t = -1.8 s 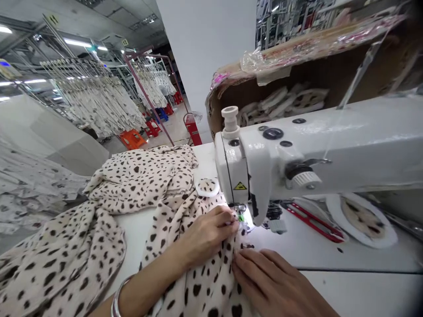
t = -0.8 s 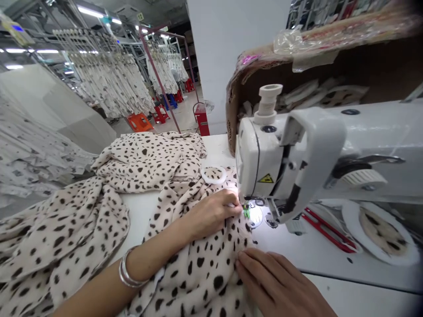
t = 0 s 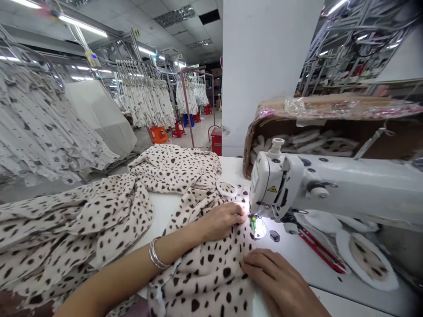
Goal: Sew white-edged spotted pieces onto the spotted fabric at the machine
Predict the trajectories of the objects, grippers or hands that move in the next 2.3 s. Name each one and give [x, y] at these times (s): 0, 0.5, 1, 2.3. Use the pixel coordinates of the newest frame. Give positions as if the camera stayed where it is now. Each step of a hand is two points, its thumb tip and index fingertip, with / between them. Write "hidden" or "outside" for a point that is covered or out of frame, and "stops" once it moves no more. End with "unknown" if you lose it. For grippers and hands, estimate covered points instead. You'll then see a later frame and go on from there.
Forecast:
spotted fabric panel: [206, 260] [192, 286] [195, 290] outside
white-edged spotted ear piece: [227, 188] [226, 260] [228, 297] [214, 288]
left hand: [232, 218]/[245, 224] [226, 254]/[244, 241] [208, 283]/[224, 287] [219, 242]/[217, 239]
right hand: [262, 273]/[239, 269] [251, 259]/[255, 270] [237, 313]/[225, 284] outside

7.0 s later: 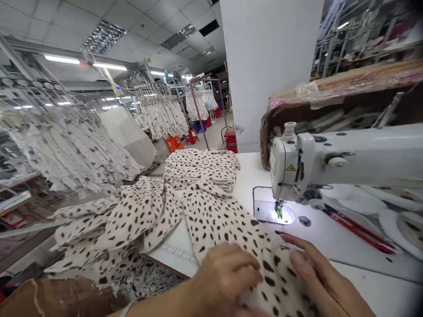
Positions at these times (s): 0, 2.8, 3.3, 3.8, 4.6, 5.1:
spotted fabric panel: [235, 238] [256, 220] [253, 218] stops
white-edged spotted ear piece: [406, 225] [406, 225] [413, 224] [332, 235] [287, 225] [281, 227]
white-edged spotted ear piece: hidden hidden hidden [356, 192] [370, 204] [406, 207]
left hand: [273, 288]/[262, 266] [252, 244]/[242, 247] unknown

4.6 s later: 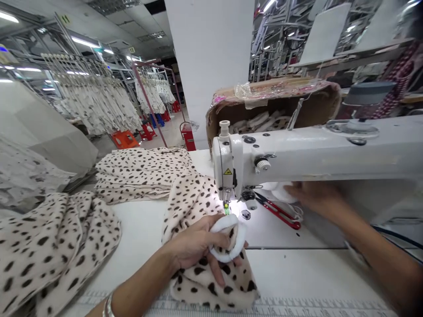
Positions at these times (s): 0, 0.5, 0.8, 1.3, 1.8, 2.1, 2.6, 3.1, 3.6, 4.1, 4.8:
white-edged spotted ear piece: [227, 238] [225, 239] [220, 233] [221, 232] [223, 230] [226, 230] [223, 237] [228, 244] [230, 243] [231, 234] [231, 241]
white-edged spotted ear piece: [286, 192] [304, 192] [291, 216] [253, 234] [255, 235] [267, 242] [231, 240] [231, 241] [235, 240] [234, 231] [233, 239]
left hand: [238, 243]/[239, 228] [234, 248]/[236, 231] [225, 243]/[220, 230] [234, 236]/[234, 220] [230, 251]/[234, 218] [227, 252]/[235, 215] [245, 257]/[241, 223] [242, 241]/[243, 228] [237, 221]/[246, 234] [241, 228]/[239, 222] [236, 214]/[239, 223]
right hand: [280, 184]/[288, 187] [294, 186]/[297, 185] [282, 213]/[281, 217] [253, 238]/[238, 218] [245, 223]/[239, 203] [249, 219]/[249, 222] [240, 236]/[243, 225] [234, 236]/[241, 245] [239, 242]/[241, 242] [240, 237]/[237, 233] [236, 234]/[236, 238]

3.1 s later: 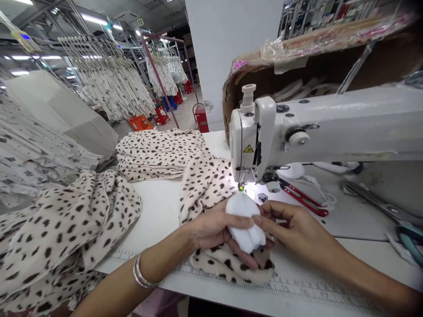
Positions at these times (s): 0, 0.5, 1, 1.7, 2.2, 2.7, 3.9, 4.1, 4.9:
white-edged spotted ear piece: [242, 225] [246, 224] [247, 215] [246, 222] [253, 215] [254, 211] [244, 206] [255, 220] [249, 225]
white-edged spotted ear piece: [246, 222] [250, 222] [250, 213] [248, 221] [255, 220] [256, 218] [279, 214] [289, 202] [291, 197]
left hand: [259, 223]/[260, 211] [255, 203]/[263, 216] [260, 210]/[256, 204] [254, 196]/[255, 205] [257, 210]/[257, 214] [257, 228]/[263, 207] [240, 190]/[236, 206] [254, 203]/[247, 219] [255, 222]/[256, 203]
right hand: [250, 218]/[257, 227] [255, 224]/[257, 224] [257, 219]/[252, 215] [252, 216]/[251, 220] [256, 210]/[255, 221] [257, 205]/[261, 212] [286, 207]/[280, 202] [290, 200]/[292, 203] [261, 213]/[254, 218]

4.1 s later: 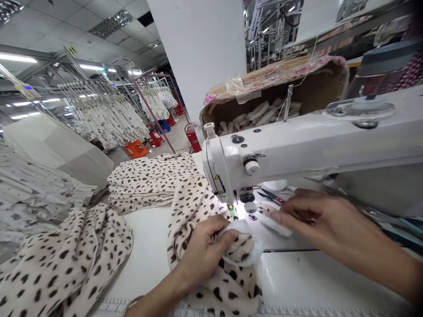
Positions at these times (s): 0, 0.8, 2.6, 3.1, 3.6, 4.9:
white-edged spotted ear piece: [241, 245] [237, 251] [205, 233] [226, 241] [228, 239] [229, 240]
left hand: [238, 226]/[235, 243] [242, 246]/[241, 225] [212, 222]/[212, 229] [233, 229]/[232, 233] [230, 225]/[230, 231] [231, 224]/[231, 230]
right hand: [271, 218]/[276, 220] [246, 236]/[243, 242] unknown

